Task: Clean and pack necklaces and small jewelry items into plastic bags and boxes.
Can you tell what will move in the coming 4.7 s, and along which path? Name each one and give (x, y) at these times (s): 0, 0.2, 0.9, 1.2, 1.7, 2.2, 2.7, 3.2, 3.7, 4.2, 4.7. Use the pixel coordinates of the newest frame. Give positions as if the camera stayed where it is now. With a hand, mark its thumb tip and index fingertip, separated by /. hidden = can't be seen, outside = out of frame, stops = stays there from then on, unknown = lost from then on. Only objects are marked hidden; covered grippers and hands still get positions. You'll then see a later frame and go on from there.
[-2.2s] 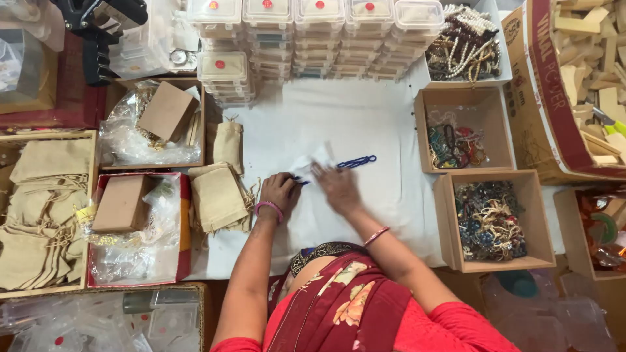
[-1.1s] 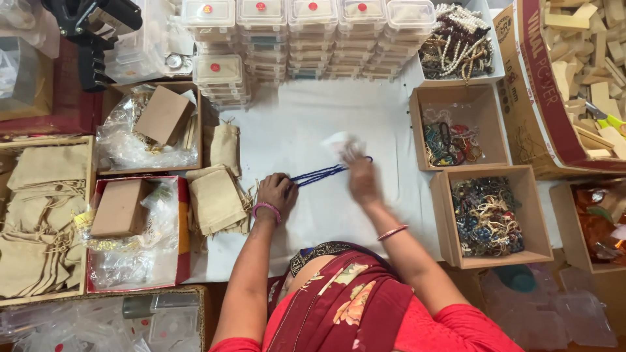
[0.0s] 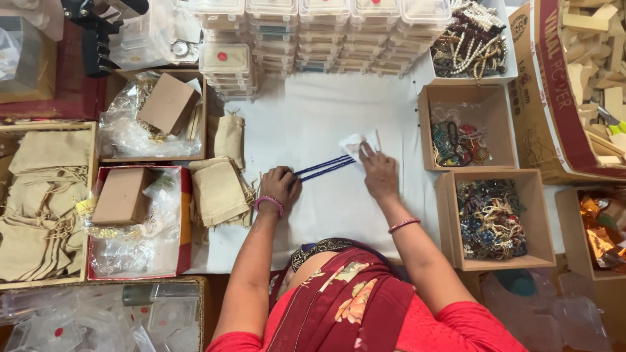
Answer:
blue bead necklace: (328, 166) (322, 168) (336, 162) (337, 163) (362, 153) (343, 148) (313, 154) (352, 142) (335, 148) (336, 153) (320, 158)
white cleaning cloth: (359, 146) (333, 144) (402, 148) (398, 151) (398, 152) (411, 149) (333, 143) (316, 136) (371, 125) (372, 133) (337, 142)
left hand: (297, 181)/(293, 177) (297, 180)/(292, 177) (297, 187)/(298, 177) (290, 178)/(295, 175) (370, 129)/(369, 122) (307, 156)/(299, 144) (308, 177)/(299, 152) (309, 177)/(305, 154) (308, 177)/(301, 153) (308, 175)/(299, 156) (303, 170)/(298, 159)
right hand: (369, 167)/(358, 151) (344, 163)/(334, 153) (406, 169)/(401, 156) (406, 174)/(401, 159) (405, 173)/(400, 160) (408, 171)/(406, 157) (349, 164)/(336, 148) (332, 157)/(316, 144) (375, 146)/(371, 132) (379, 156)/(372, 140) (353, 165)/(338, 150)

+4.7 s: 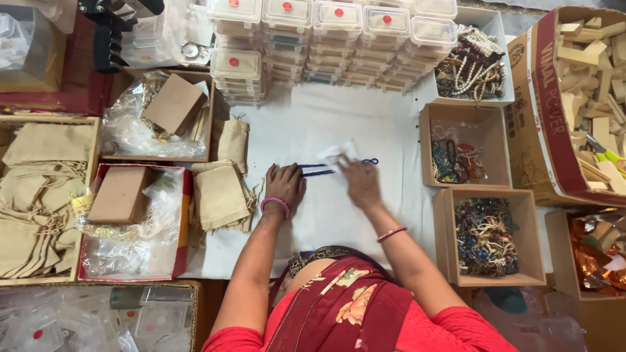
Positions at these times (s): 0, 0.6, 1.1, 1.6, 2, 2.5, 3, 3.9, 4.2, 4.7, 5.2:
blue bead necklace: (321, 169) (347, 170) (326, 172) (332, 172) (354, 169) (354, 167) (323, 175) (317, 176) (326, 172) (328, 168) (320, 170)
white cleaning cloth: (338, 154) (311, 164) (336, 148) (367, 154) (326, 168) (321, 164) (336, 153) (338, 162) (337, 148) (363, 155) (354, 165)
right hand: (352, 178)/(339, 162) (322, 186)/(304, 170) (346, 171)/(334, 156) (375, 175)/(364, 159) (339, 185)/(322, 173) (337, 184)/(322, 171) (349, 176)/(340, 165) (349, 176)/(339, 166) (353, 170)/(340, 154) (369, 171)/(362, 160) (365, 181)/(354, 173)

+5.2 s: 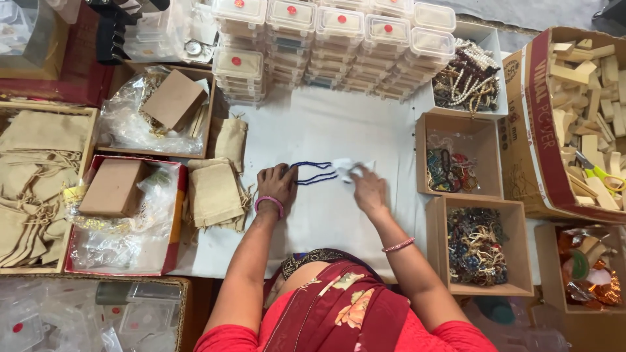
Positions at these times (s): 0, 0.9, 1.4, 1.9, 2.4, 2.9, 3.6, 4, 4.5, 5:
blue bead necklace: (318, 172) (318, 177) (330, 175) (316, 177) (348, 175) (334, 176) (375, 163) (326, 178) (324, 172) (333, 176)
white cleaning cloth: (351, 168) (339, 160) (372, 163) (342, 173) (311, 170) (393, 176) (390, 177) (355, 163) (356, 165) (363, 154)
left hand: (294, 183)/(295, 167) (294, 181)/(290, 174) (296, 182)/(294, 174) (295, 182)/(291, 177) (294, 185)/(289, 175) (295, 179)/(286, 172) (356, 160)/(363, 157) (306, 201)/(302, 182) (300, 184)/(296, 179) (313, 191)/(310, 183)
right hand: (361, 185)/(351, 176) (351, 177)/(343, 167) (378, 184)/(371, 168) (356, 191)/(345, 177) (306, 201)/(307, 178) (382, 193)/(394, 178) (385, 196)/(394, 180) (366, 185)/(361, 167) (368, 186)/(359, 169) (367, 178)/(368, 157)

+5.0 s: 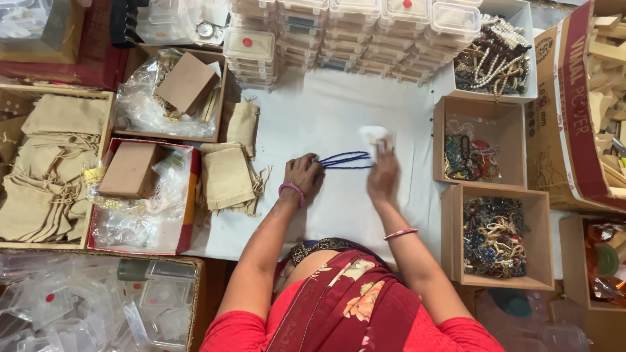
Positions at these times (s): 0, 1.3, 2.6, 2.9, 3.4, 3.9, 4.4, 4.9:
blue bead necklace: (344, 160) (354, 165) (344, 168) (347, 170) (352, 170) (345, 170) (347, 178) (351, 182)
white cleaning cloth: (376, 138) (393, 142) (417, 156) stops
left hand: (323, 175)/(320, 167) (321, 175)/(318, 168) (315, 174)/(308, 162) (314, 170)/(312, 163) (335, 166)/(332, 163) (322, 165)/(318, 170) (319, 161)/(313, 173) (343, 178)/(348, 161)
right hand: (379, 163)/(381, 141) (395, 165)/(389, 144) (375, 168)/(373, 157) (377, 171)/(378, 167) (342, 170)/(343, 162) (370, 166)/(370, 164) (372, 169)/(372, 172) (354, 178)/(351, 182)

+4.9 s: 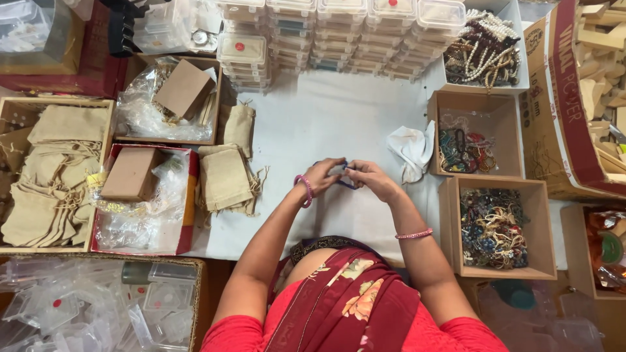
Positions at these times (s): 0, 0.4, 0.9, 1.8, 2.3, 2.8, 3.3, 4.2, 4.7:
blue bead necklace: (346, 176) (352, 173) (356, 167) (330, 155) (319, 158) (349, 157) (326, 158) (347, 149) (335, 163)
white cleaning cloth: (411, 150) (411, 150) (411, 150) (380, 139) (358, 142) (308, 154) (361, 127) (401, 141) (401, 141)
left hand: (339, 172)/(342, 155) (340, 175)/(344, 168) (328, 156)/(336, 143) (298, 161)/(295, 155) (296, 164)/(295, 159) (291, 167)/(288, 164) (299, 163)/(295, 157) (337, 142)/(342, 136) (326, 138)/(333, 148)
right hand: (349, 171)/(346, 176) (360, 163)/(358, 166) (373, 166)/(374, 162) (382, 154)/(366, 140) (350, 168)/(352, 146) (322, 175)/(307, 161) (360, 154)/(354, 138) (341, 150)/(340, 137) (343, 153)/(343, 154)

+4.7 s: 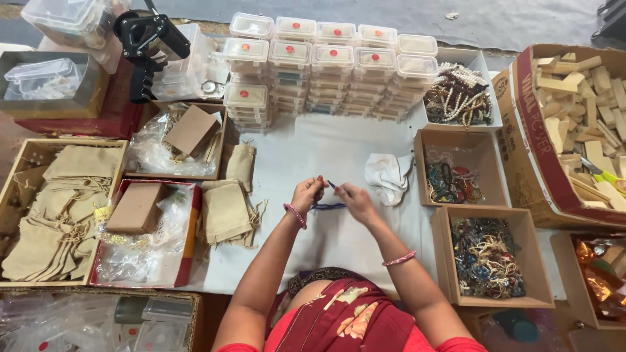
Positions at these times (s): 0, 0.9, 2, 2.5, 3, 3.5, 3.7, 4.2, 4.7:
blue bead necklace: (330, 198) (329, 191) (332, 209) (330, 198) (334, 208) (337, 206) (341, 208) (336, 205) (329, 206)
left hand: (320, 176)/(328, 185) (325, 176)/(332, 177) (333, 210)/(333, 211) (331, 209)/(327, 196) (334, 213)/(335, 211) (335, 210)/(339, 205) (337, 213)/(341, 211) (335, 210)/(336, 207) (328, 209)/(329, 204)
right hand: (337, 189)/(337, 191) (332, 206)/(330, 217) (338, 208)/(337, 201) (333, 211)/(335, 204) (337, 213)/(332, 196) (340, 214)/(333, 201) (343, 214)/(337, 202) (339, 211)/(339, 202) (333, 209)/(330, 202)

